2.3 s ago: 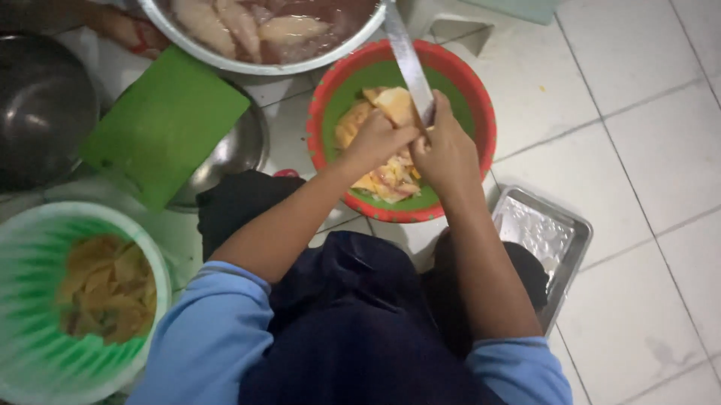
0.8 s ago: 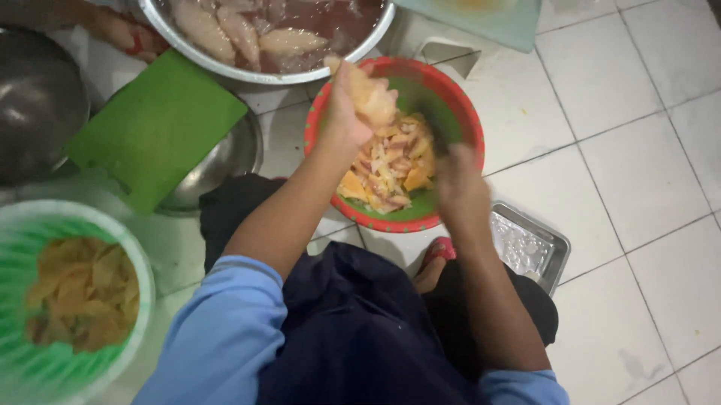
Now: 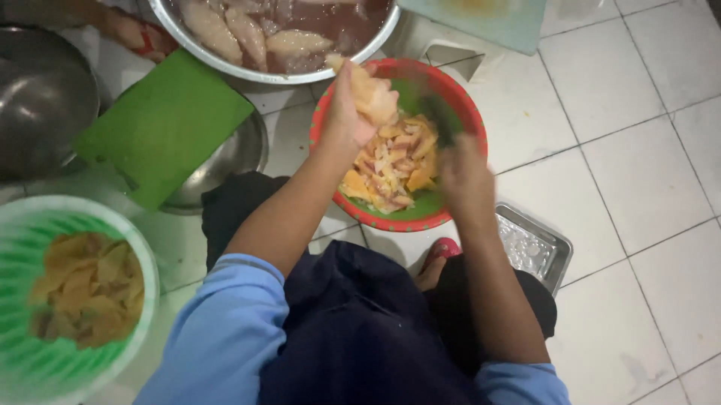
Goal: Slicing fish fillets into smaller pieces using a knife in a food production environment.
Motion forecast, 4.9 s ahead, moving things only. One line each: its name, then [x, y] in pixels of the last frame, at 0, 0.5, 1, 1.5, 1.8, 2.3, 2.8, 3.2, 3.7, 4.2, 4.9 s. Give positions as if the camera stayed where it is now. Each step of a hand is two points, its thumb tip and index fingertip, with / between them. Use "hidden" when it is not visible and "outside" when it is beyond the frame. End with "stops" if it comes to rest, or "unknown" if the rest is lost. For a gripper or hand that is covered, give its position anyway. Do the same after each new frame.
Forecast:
large kitchen knife: [437, 118] [442, 115] [435, 98] [393, 108] [387, 115] [395, 111] [403, 112] [452, 113] [427, 132] [436, 168] [423, 148]
pale orange fish fillet: [371, 94] [402, 96] [390, 119] [376, 153] [395, 156] [392, 163] [387, 176] [402, 144] [398, 138] [394, 152] [380, 160]
left hand: [348, 56]/[376, 63] [421, 117]/[414, 117] [361, 71]/[401, 93] [395, 142]/[406, 136] [419, 132]/[413, 115] [412, 138]/[410, 140] [407, 160]/[414, 159] [410, 118]/[414, 108] [413, 94]/[408, 99] [397, 123]/[409, 120] [372, 121]/[387, 138]
right hand: [450, 156]/[452, 149] [421, 129]/[434, 119] [417, 118]/[420, 113] [390, 145]/[403, 114] [392, 148]/[400, 112] [390, 145]/[398, 117] [399, 155]/[408, 123] [456, 142]/[456, 109] [434, 158]/[431, 149] [424, 185]/[433, 175] [423, 188]/[434, 170]

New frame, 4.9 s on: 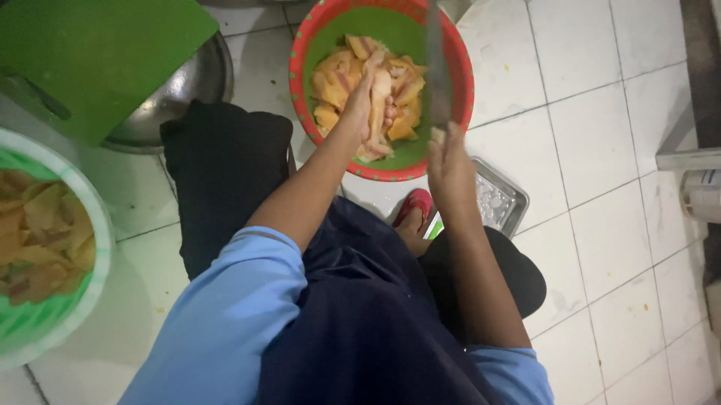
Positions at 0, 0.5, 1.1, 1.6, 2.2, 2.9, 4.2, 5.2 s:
large kitchen knife: [438, 96] [435, 109] [403, 110] [406, 100] [452, 78] [403, 52] [468, 30] [465, 40]
pale orange fish fillet: [380, 107] [381, 111] [379, 114] [382, 111] [374, 110] [378, 110] [394, 49] [430, 64]
left hand: [377, 60]/[389, 82] [380, 73]/[361, 76] [385, 86]/[395, 106] [392, 87]/[400, 98] [380, 105]/[390, 97] [405, 108]/[408, 108] [390, 68]/[400, 20] [403, 83]/[433, 40]
right hand: [436, 139]/[444, 122] [425, 140]/[439, 128] [413, 135]/[417, 130] [413, 140]/[420, 138] [438, 120]/[451, 96] [411, 101]/[416, 62] [445, 76]/[458, 54] [429, 71]/[441, 54]

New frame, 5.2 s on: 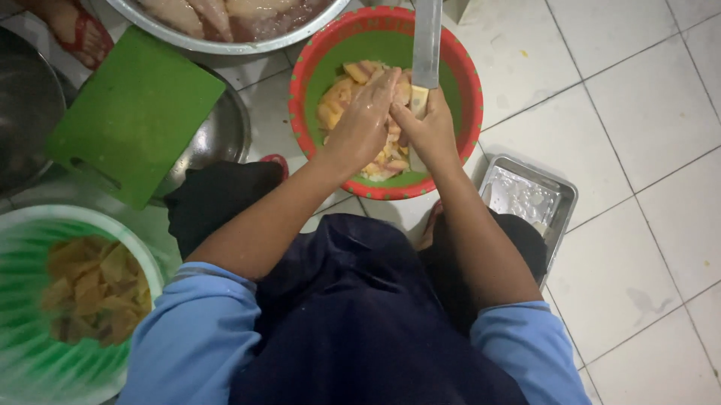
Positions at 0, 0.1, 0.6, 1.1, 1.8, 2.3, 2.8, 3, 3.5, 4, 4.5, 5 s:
large kitchen knife: [425, 68] [429, 67] [429, 66] [440, 63] [441, 63] [438, 65] [438, 63] [440, 62] [436, 62] [405, 66] [379, 72] [388, 80]
pale orange fish fillet: [398, 96] [401, 95] [403, 93] [406, 93] [390, 100] [397, 105] [397, 102] [398, 98] [396, 95] [388, 92] [378, 91] [386, 96]
left hand: [379, 117]/[398, 72] [380, 116]/[399, 72] [386, 113]/[402, 70] [396, 119]/[404, 67] [387, 102]/[375, 67] [390, 104]/[394, 81] [390, 95]/[399, 82] [392, 94]/[397, 81] [394, 100]/[392, 65] [385, 90]/[372, 76] [383, 86]/[386, 79] [391, 103]/[388, 90]
right hand: [393, 105]/[406, 85] [400, 106]/[407, 79] [402, 106]/[409, 77] [419, 110]/[418, 74] [415, 100]/[423, 71] [413, 99]/[411, 71] [409, 97]/[412, 68] [409, 96]/[414, 68] [408, 96]/[413, 71] [394, 113]/[406, 67] [389, 113]/[385, 78] [399, 115]/[396, 76]

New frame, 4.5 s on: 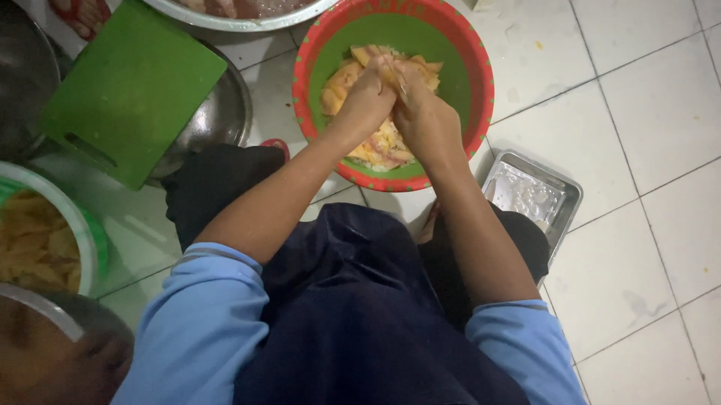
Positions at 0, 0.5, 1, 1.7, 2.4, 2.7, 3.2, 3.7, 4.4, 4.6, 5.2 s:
large kitchen knife: [390, 58] [399, 67] [413, 66] [418, 63] [425, 67] [416, 57] [395, 61] [409, 57] [400, 60] [410, 42] [413, 62]
pale orange fish fillet: [388, 79] [396, 85] [396, 89] [402, 89] [384, 74] [381, 62] [376, 66] [374, 58] [384, 118] [376, 100] [359, 87]
left hand: [394, 74]/[397, 66] [401, 92]/[399, 78] [390, 85]/[394, 60] [388, 86]/[398, 60] [374, 55]/[375, 51] [391, 63]/[382, 55] [387, 67]/[380, 54] [374, 47]/[369, 37] [405, 90]/[405, 84] [390, 94]/[397, 95] [372, 85]/[376, 92]
right hand: [398, 103]/[396, 66] [408, 105]/[408, 64] [411, 105]/[412, 64] [409, 105]/[406, 74] [395, 100]/[409, 74] [400, 88]/[412, 63] [399, 94]/[391, 68] [391, 93]/[399, 71] [399, 94]/[397, 57] [413, 86]/[412, 55] [409, 106]/[409, 94]

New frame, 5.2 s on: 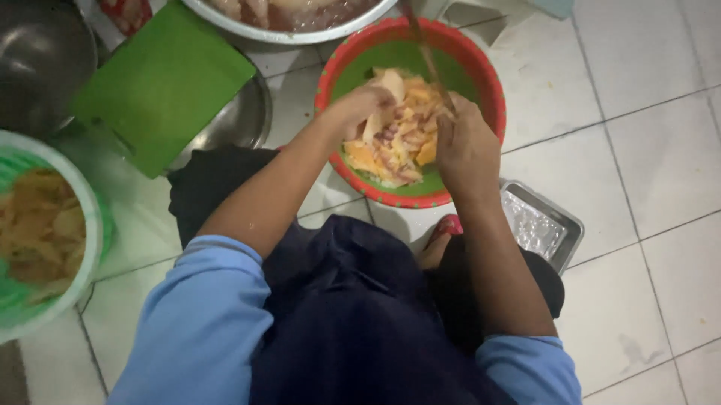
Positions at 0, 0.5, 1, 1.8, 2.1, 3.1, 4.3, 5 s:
large kitchen knife: [439, 84] [425, 89] [403, 108] [431, 103] [445, 85] [431, 70] [379, 86] [421, 75]
pale orange fish fillet: [382, 104] [380, 113] [382, 108] [379, 106] [395, 100] [392, 109] [366, 119] [367, 109]
left hand: [394, 102]/[397, 110] [388, 116]/[391, 120] [395, 106]/[402, 113] [386, 103]/[392, 104] [396, 100]/[410, 101] [394, 119]/[414, 80] [387, 117]/[387, 102] [380, 107]/[380, 83]
right hand: [431, 124]/[432, 113] [433, 127]/[436, 121] [430, 136]/[426, 118] [448, 129]/[446, 115] [428, 114]/[436, 91] [414, 117]/[425, 96] [391, 128]/[390, 99] [418, 114]/[423, 95]

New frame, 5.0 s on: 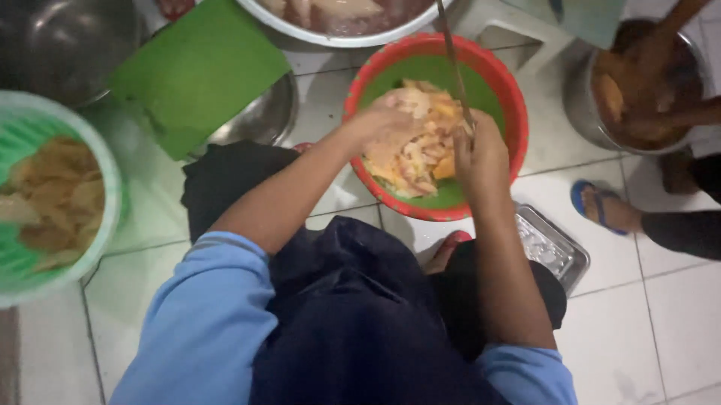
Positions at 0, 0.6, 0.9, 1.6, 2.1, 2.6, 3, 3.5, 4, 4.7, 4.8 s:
large kitchen knife: [462, 96] [434, 128] [421, 131] [426, 137] [435, 122] [471, 113] [423, 122] [444, 94] [464, 110] [472, 108] [470, 110]
pale orange fish fillet: [400, 121] [394, 123] [396, 120] [390, 134] [398, 130] [429, 132] [425, 131] [420, 138] [442, 146] [436, 146] [434, 147]
left hand: [414, 121]/[415, 97] [411, 123]/[413, 104] [402, 104]/[407, 106] [420, 130]/[414, 137] [422, 122]/[415, 115] [428, 148]/[414, 114] [440, 142]/[446, 119] [428, 132]/[430, 108] [447, 143]/[447, 117] [446, 135]/[442, 117] [443, 135]/[440, 116]
right hand: [455, 133]/[461, 115] [443, 156]/[445, 141] [440, 153]/[444, 136] [446, 162]/[446, 142] [447, 146]/[451, 147] [445, 143]/[461, 118] [430, 147]/[438, 118] [440, 136]/[450, 113] [448, 139]/[454, 119] [463, 136]/[458, 119] [462, 139]/[455, 120]

